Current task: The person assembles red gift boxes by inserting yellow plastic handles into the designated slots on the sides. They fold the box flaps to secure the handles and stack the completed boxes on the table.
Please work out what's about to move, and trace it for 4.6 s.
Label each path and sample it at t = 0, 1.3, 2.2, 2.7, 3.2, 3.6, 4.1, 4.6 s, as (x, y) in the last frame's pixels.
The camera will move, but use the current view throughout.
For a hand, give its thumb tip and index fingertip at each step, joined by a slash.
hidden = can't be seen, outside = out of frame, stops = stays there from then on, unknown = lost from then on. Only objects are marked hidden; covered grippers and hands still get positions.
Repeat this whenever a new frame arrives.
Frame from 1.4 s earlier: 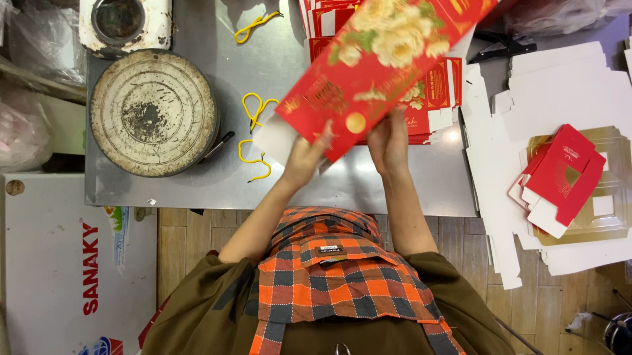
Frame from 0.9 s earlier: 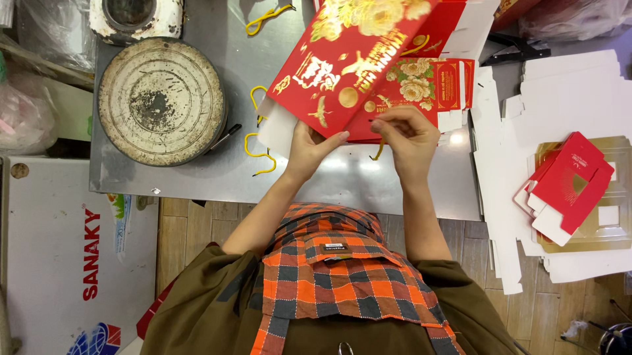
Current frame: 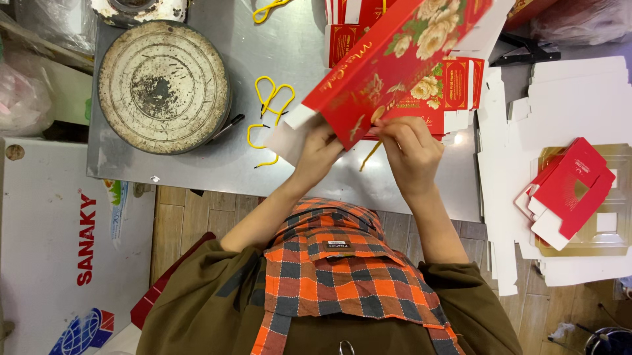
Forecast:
red floral gift box: (390, 69) (419, 80) (413, 80) (436, 82) (335, 87) (418, 134) (434, 176) (431, 172)
yellow cord handle: (371, 153) (397, 137) (388, 141) (388, 149) (423, 133) (418, 136) (363, 189) (382, 189)
left hand: (348, 138)/(352, 139) (371, 141)/(378, 134) (365, 137)/(373, 130) (365, 133)/(362, 118) (309, 111)/(307, 94) (343, 123)/(332, 89) (383, 142)/(391, 133) (373, 200)/(373, 190)
right hand: (374, 126)/(386, 129) (387, 135)/(402, 142) (383, 146)/(397, 142) (401, 143)/(395, 151) (520, 146)/(512, 149) (452, 125)/(447, 117) (451, 150)/(458, 139) (484, 175)/(487, 175)

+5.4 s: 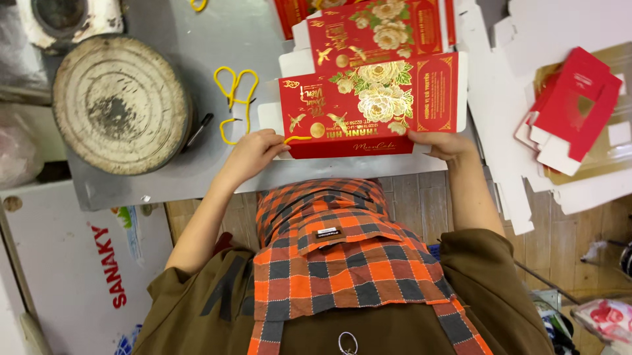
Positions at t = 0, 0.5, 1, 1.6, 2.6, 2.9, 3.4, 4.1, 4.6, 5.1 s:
red floral gift box: (367, 104) (391, 69) (352, 64) (317, 69) (317, 75) (319, 75) (309, 77) (324, 83) (333, 84) (283, 57)
yellow cord handle: (294, 139) (246, 110) (242, 107) (230, 116) (235, 118) (231, 119) (224, 119) (239, 119) (277, 99) (265, 80)
left hand: (285, 147)/(281, 145) (170, 132)/(175, 121) (218, 107)/(211, 100) (311, 111)/(309, 103) (309, 118)/(310, 112) (311, 114)/(302, 109) (324, 145)/(327, 106) (335, 136)/(329, 93) (317, 117)/(311, 112) (281, 103)/(281, 103)
right hand: (415, 134)/(410, 115) (434, 99)/(429, 81) (387, 98)/(384, 80) (362, 111)/(358, 88) (348, 118)/(347, 100) (354, 128)/(349, 104) (402, 93)/(366, 69) (359, 114)/(351, 84) (338, 124)/(335, 103) (309, 111)/(305, 100)

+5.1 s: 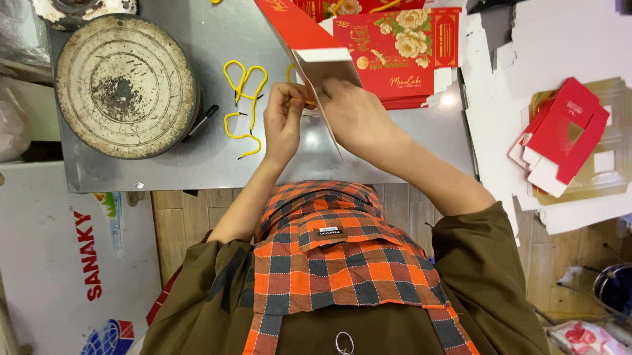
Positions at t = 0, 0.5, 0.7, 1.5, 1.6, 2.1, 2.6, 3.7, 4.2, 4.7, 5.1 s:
red floral gift box: (311, 54) (305, 52) (305, 57) (297, 75) (300, 75) (315, 72) (304, 65) (330, 131) (366, 93) (352, 94) (314, 110)
yellow cord handle: (292, 74) (289, 73) (288, 74) (250, 101) (251, 101) (257, 101) (277, 100) hidden hidden hidden hidden
yellow cord handle: (255, 84) (255, 84) (255, 84) (255, 84) (255, 84) (255, 84) (255, 84) (255, 84) (242, 91) (233, 96) (258, 75)
left hand: (303, 98)/(302, 99) (297, 89)/(299, 94) (300, 92)/(302, 97) (274, 88)/(281, 95) (277, 88)/(283, 96) (283, 90)/(287, 94) (270, 82)/(278, 87) (226, 62)/(221, 61) (255, 121)/(237, 114) (227, 68)/(228, 68) (329, 96)/(325, 70)
right hand: (330, 110)/(327, 99) (323, 96)/(321, 85) (321, 99)/(326, 92) (307, 112)/(304, 99) (308, 113)/(305, 100) (319, 95)/(313, 75) (346, 124)/(322, 75) (391, 87)/(383, 83) (437, 81)/(429, 81) (416, 79)/(407, 78) (377, 85)/(368, 81)

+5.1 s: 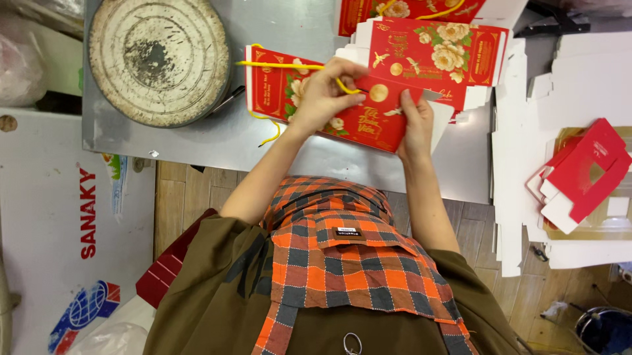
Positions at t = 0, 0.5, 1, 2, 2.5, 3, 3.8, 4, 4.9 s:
red floral gift box: (341, 108) (337, 105) (337, 110) (327, 139) (333, 135) (359, 127) (389, 116) (386, 119) (382, 126)
yellow cord handle: (301, 67) (329, 82) (342, 78) (330, 97) (327, 98) (348, 86) (354, 74) (388, 100) (387, 110)
left hand: (360, 98)/(362, 71) (363, 97)/(363, 90) (368, 95)/(367, 93) (374, 114)/(373, 108) (369, 101)/(365, 98) (302, 48)/(310, 48) (278, 50)/(288, 24) (340, 93)/(350, 62) (335, 91)/(325, 83)
right hand: (409, 93)/(400, 88) (402, 95)/(391, 91) (394, 100)/(381, 100) (387, 115)/(378, 111) (392, 117)/(377, 110) (425, 111)/(419, 96) (440, 96)/(453, 90) (421, 96)/(445, 81) (403, 105)/(406, 106)

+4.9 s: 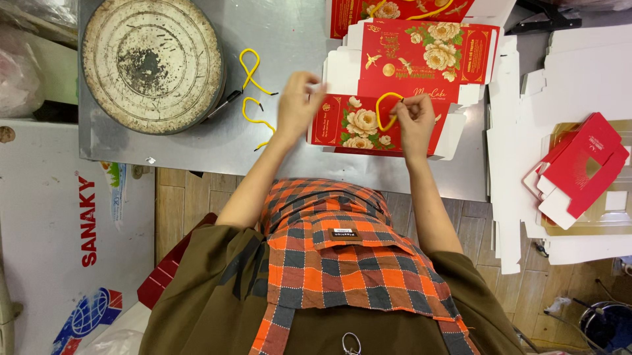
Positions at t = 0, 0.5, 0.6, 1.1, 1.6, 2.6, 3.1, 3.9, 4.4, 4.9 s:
red floral gift box: (377, 125) (397, 141) (406, 144) (403, 149) (436, 56) (404, 70) (392, 68) (388, 69) (405, 67) (357, 36)
yellow cord handle: (381, 108) (382, 118) (389, 119) (388, 137) (452, 87) (428, 90) hidden hidden (423, 87) (444, 105)
left hand: (329, 91)/(319, 83) (346, 119)/(357, 123) (352, 122)/(367, 127) (361, 110)/(374, 137) (371, 109)/(375, 83) (361, 127)/(364, 104) (371, 125)/(371, 108) (390, 149)/(386, 124) (359, 117)/(367, 103) (305, 71)/(328, 67)
right hand: (398, 104)/(401, 105) (375, 115)/(377, 116) (375, 116)/(377, 116) (377, 138)/(378, 136) (418, 110)/(435, 108) (401, 112)/(424, 123) (399, 111)/(418, 112) (406, 114)/(428, 117) (411, 110)/(434, 112) (436, 115)/(457, 91)

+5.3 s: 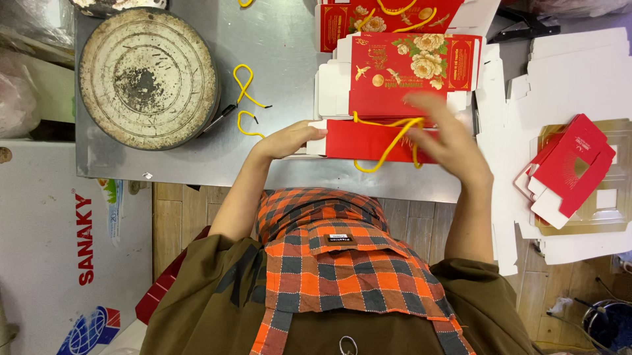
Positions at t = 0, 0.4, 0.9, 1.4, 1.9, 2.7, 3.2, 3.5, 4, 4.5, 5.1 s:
red floral gift box: (380, 140) (357, 109) (405, 1) outside outside stops
red floral gift box: (405, 74) (405, 74) (405, 74) (405, 74) (418, 66) (392, 86) (373, 82) (372, 85) (387, 87) (405, 57) (396, 56)
yellow cord handle: (385, 158) (394, 137) (408, 52) outside outside hidden hidden hidden hidden hidden hidden
yellow cord handle: (244, 86) (244, 86) (244, 86) (244, 86) (260, 71) (318, 107) (361, 134) (370, 136) (368, 135) (373, 123) (375, 102)
left hand: (318, 129)/(323, 134) (298, 81)/(324, 100) (367, 141)/(366, 134) (355, 132)/(352, 125) (279, 95)/(277, 92) (327, 100)/(324, 96) (365, 111)/(361, 105) (322, 84)/(313, 85) (344, 104)/(348, 96) (339, 97)/(358, 95) (354, 103)/(358, 93)
right hand: (407, 137)/(407, 100) (410, 122)/(406, 111) unknown

